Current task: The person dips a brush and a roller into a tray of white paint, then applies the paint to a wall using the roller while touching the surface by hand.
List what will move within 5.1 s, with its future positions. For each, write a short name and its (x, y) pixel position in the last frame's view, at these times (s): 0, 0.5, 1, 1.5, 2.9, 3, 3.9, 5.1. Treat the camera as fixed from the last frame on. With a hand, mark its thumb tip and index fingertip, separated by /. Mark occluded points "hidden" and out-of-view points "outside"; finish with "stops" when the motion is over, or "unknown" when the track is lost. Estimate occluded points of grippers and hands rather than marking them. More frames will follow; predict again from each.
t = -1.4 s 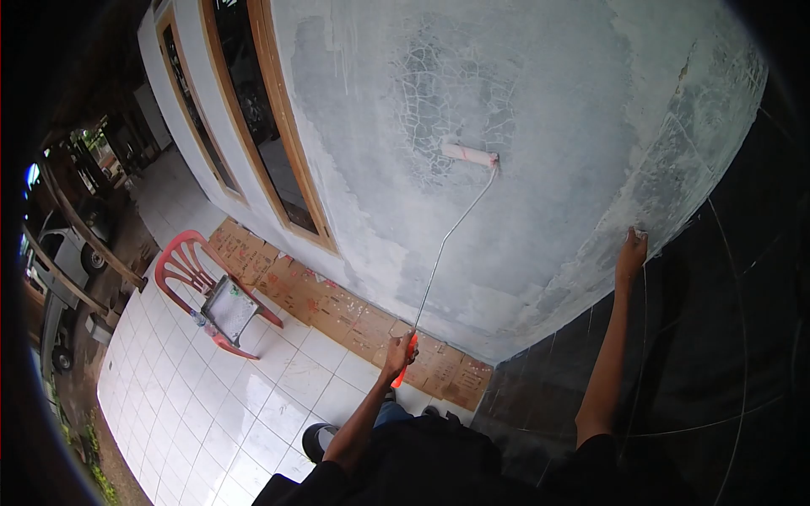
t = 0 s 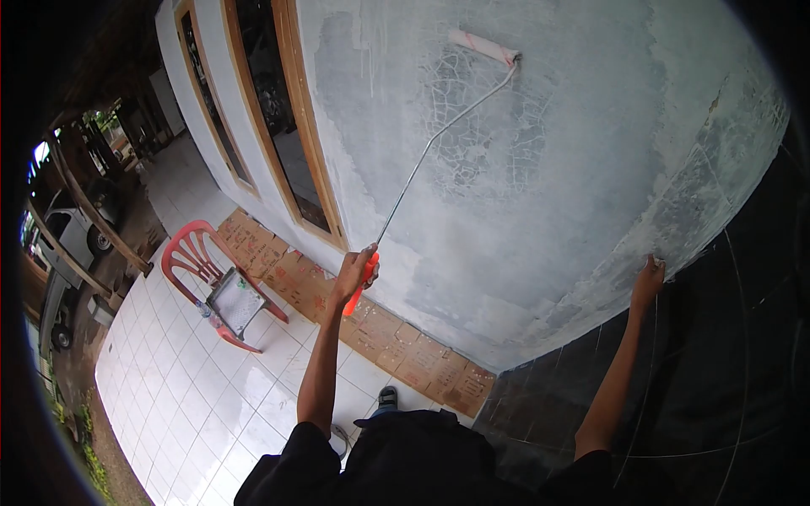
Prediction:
long paint roller with orange handle: (427, 148) (407, 287) (436, 198) (411, 295) (404, 324) (402, 324) (393, 320) (403, 318)
left hand: (373, 247)/(373, 272) (371, 348)/(370, 366) (391, 288)/(394, 310) (375, 354)/(374, 374) (372, 364)/(366, 384) (371, 363)/(363, 382) (378, 350)/(367, 373) (394, 337)/(389, 357)
right hand: (651, 255)/(651, 260) (650, 258)/(649, 263) (651, 257)/(648, 263) (650, 258)/(648, 263) (642, 261)/(641, 268) (642, 261)/(641, 268) (642, 261)/(640, 266) (621, 264)/(622, 269)

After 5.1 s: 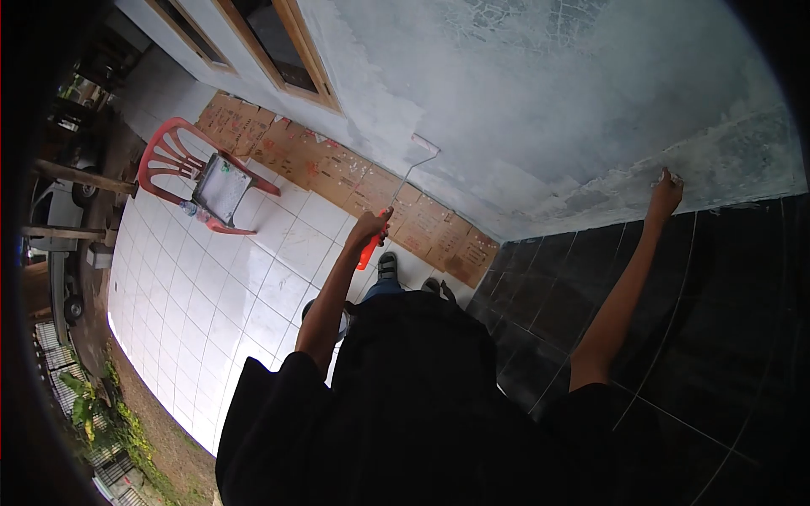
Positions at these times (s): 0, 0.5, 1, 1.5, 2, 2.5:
long paint roller with orange handle: (402, 183) (404, 181) (409, 178) (410, 173) (420, 124) (437, 35)
left hand: (391, 207)/(386, 229) (384, 214)/(377, 237) (388, 218)/(381, 242) (372, 241)/(367, 265) (355, 255)/(360, 275) (359, 204)/(367, 218)
right hand: (664, 168)/(664, 174) (657, 178)/(655, 181) (635, 195)/(632, 198) (637, 192)/(635, 194) (636, 178)/(633, 181) (593, 171)/(593, 177)

